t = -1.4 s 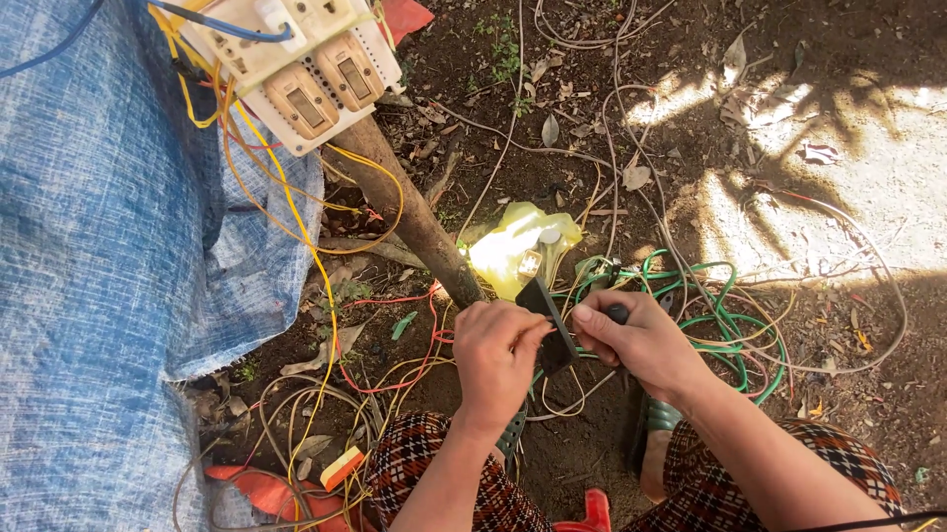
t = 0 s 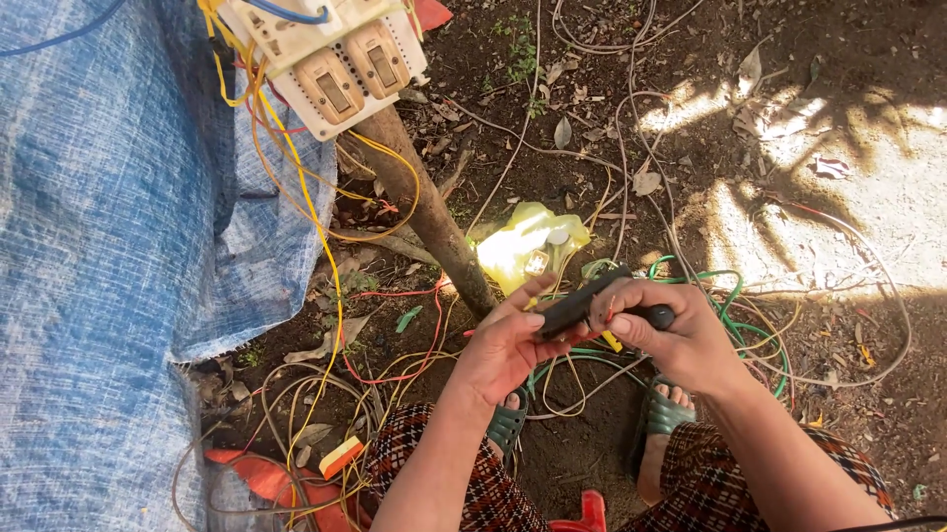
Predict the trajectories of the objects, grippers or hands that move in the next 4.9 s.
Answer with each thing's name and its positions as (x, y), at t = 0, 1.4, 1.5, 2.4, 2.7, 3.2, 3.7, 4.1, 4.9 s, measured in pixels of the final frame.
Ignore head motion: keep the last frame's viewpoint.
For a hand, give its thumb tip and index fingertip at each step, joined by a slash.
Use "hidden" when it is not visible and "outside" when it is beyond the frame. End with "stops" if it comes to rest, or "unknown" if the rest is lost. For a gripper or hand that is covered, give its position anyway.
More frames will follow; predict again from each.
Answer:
black electrical switch block: (580, 301) (558, 294) (556, 298) (544, 280) (537, 283) (540, 282) (547, 275) (586, 285) (569, 314)
black-handled screwdriver: (648, 318) (601, 318) (603, 319) (593, 310) (593, 308) (599, 304) (599, 307) (619, 292) (608, 305)
thin red wire: (607, 315) (540, 320) (539, 321) (570, 292) (574, 292) (578, 287) (575, 285) (604, 278) (586, 308)
left hand: (539, 320)/(553, 276) (550, 335)/(531, 299) (552, 337)/(528, 299) (522, 293)/(516, 282) (515, 292)/(512, 285) (524, 293)/(516, 286) (528, 294)/(520, 286) (555, 312)/(567, 302) (544, 301)/(548, 298)
right hand: (608, 318)/(601, 324) (553, 334)/(562, 320) (554, 335)/(560, 326) (568, 300)/(568, 305) (572, 299)/(572, 300) (581, 292)/(583, 297) (577, 291)/(578, 294) (573, 281)/(575, 290) (562, 308)/(562, 291)

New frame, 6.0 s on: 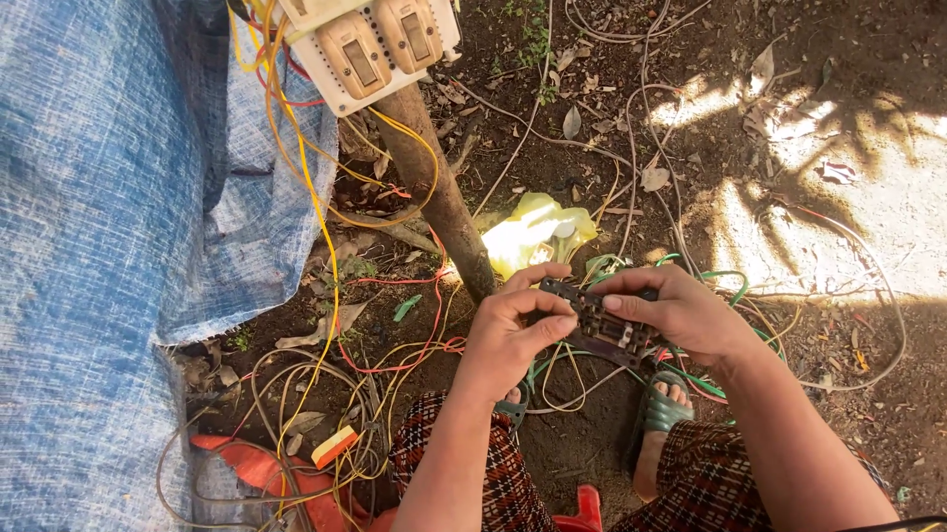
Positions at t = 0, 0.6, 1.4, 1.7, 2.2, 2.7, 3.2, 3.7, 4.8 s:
black electrical switch block: (598, 321) (575, 264) (575, 263) (589, 260) (584, 256) stops
black-handled screwdriver: (645, 296) (600, 313) (622, 302) (639, 302) (639, 305) (636, 295) (629, 298) (628, 298) (620, 298)
left hand: (577, 321)/(573, 322) (558, 280)/(557, 282) (532, 281)/(531, 256) (576, 295)/(562, 254) (575, 287)/(557, 250) (569, 287)/(553, 251) (568, 288)/(553, 255) (570, 290)/(556, 259) (570, 294)/(560, 269)
right hand: (608, 299)/(593, 298) (571, 296)/(562, 274) (581, 293)/(574, 297) (596, 294)/(590, 299) (591, 301)/(591, 313) (590, 287)/(594, 300) (586, 287)/(587, 301) (586, 285)/(584, 300) (579, 286)/(579, 302)

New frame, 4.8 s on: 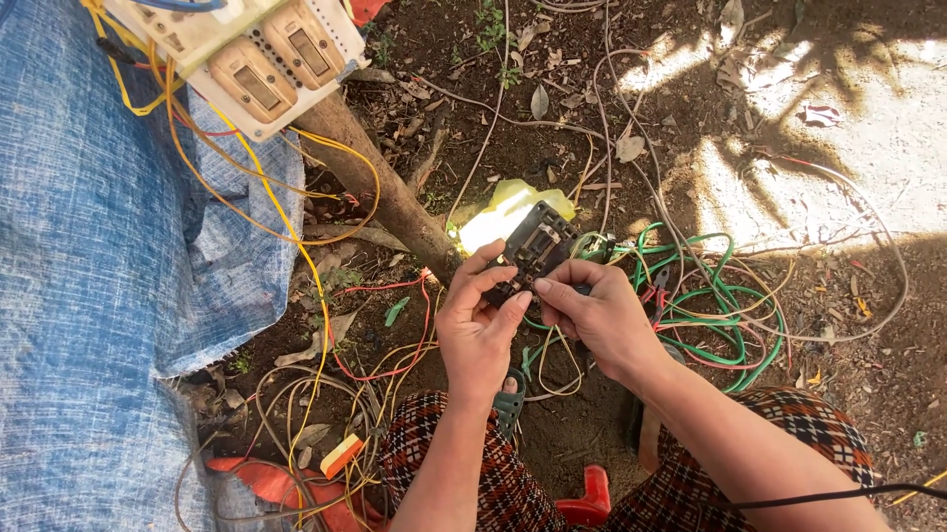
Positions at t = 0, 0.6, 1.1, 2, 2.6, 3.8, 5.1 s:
black electrical switch block: (531, 253) (524, 256) (516, 281) (523, 317) (516, 343) (498, 398) (504, 395)
black-handled screwdriver: (582, 291) (577, 297) (577, 306) (578, 321) hidden hidden hidden
thin red wire: (533, 285) (525, 287) (527, 302) (528, 321) (524, 360) (514, 393) (513, 392)
left hand: (529, 293)/(515, 269) (513, 283)/(504, 266) (526, 310)/(538, 283) (515, 311)/(518, 328) (519, 352)/(533, 375) (451, 361)/(457, 346) (493, 342)/(502, 307)
right hand: (539, 283)/(541, 300) (536, 290)/(532, 302) (533, 297)/(534, 319) (542, 316)/(536, 327) (535, 351)/(537, 356) (534, 397)/(534, 396) (532, 397)/(528, 401)

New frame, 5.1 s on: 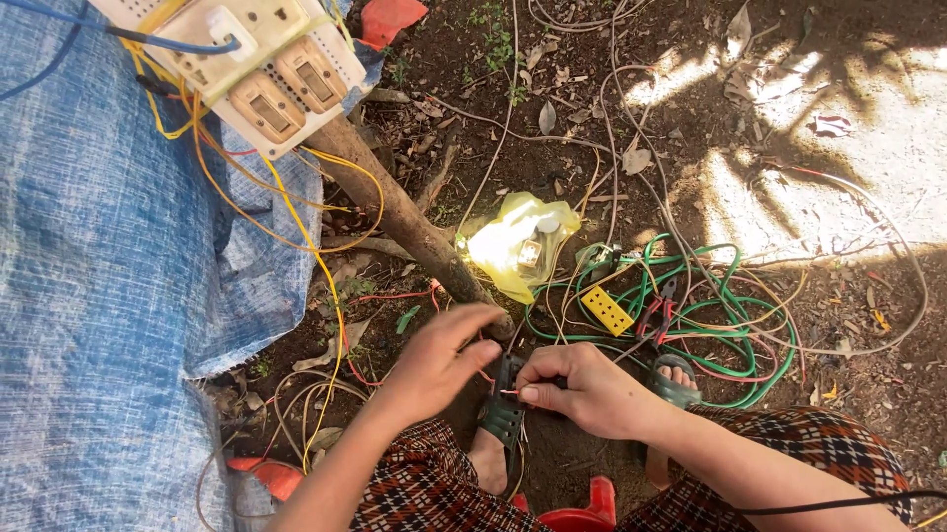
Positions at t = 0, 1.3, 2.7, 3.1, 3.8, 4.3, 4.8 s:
black electrical switch block: (502, 395) (514, 327) stops
black-handled screwdriver: hidden (577, 359) (567, 349) (560, 350) stops
thin red wire: (511, 392) (523, 354) (512, 350) stops
left hand: (492, 343)/(503, 311) (476, 342)/(492, 306) (470, 333)/(484, 300) stops
right hand: (529, 397)/(525, 401) (537, 363)/(538, 372) (523, 365)/(515, 356) (525, 364)/(533, 370) stops

